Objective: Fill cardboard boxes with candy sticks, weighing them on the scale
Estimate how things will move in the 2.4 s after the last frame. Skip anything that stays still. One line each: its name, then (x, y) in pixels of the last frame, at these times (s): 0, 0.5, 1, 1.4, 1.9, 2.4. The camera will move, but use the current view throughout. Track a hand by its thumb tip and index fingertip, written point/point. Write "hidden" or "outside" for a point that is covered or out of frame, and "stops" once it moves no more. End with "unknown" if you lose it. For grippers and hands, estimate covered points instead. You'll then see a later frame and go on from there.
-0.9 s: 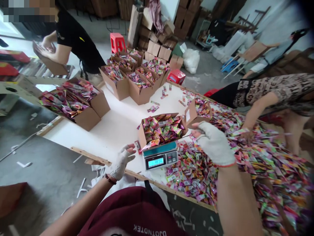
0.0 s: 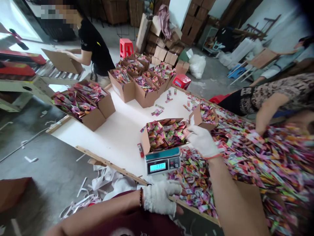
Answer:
green and white wrapped candy stick: hidden hidden hidden hidden (162, 127) (176, 129)
left hand: (182, 220)/(189, 198) (146, 184)/(147, 175) (137, 149)/(136, 150) (144, 138)/(142, 136) (157, 141)/(147, 130) (139, 137)/(135, 132)
right hand: (183, 131)/(185, 137) (192, 135)/(193, 142) (201, 136)/(199, 136) (156, 124)/(160, 126) (165, 124)/(164, 127) (186, 123)/(185, 128)

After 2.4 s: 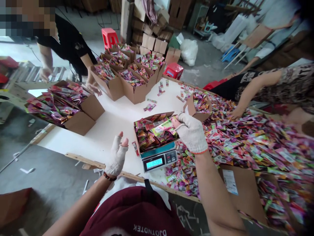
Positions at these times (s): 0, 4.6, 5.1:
left hand: (125, 139)/(123, 133) (117, 164)/(122, 163) (121, 169)/(125, 167)
right hand: (173, 119)/(172, 125) (176, 142)/(180, 118) (168, 133)/(163, 130)

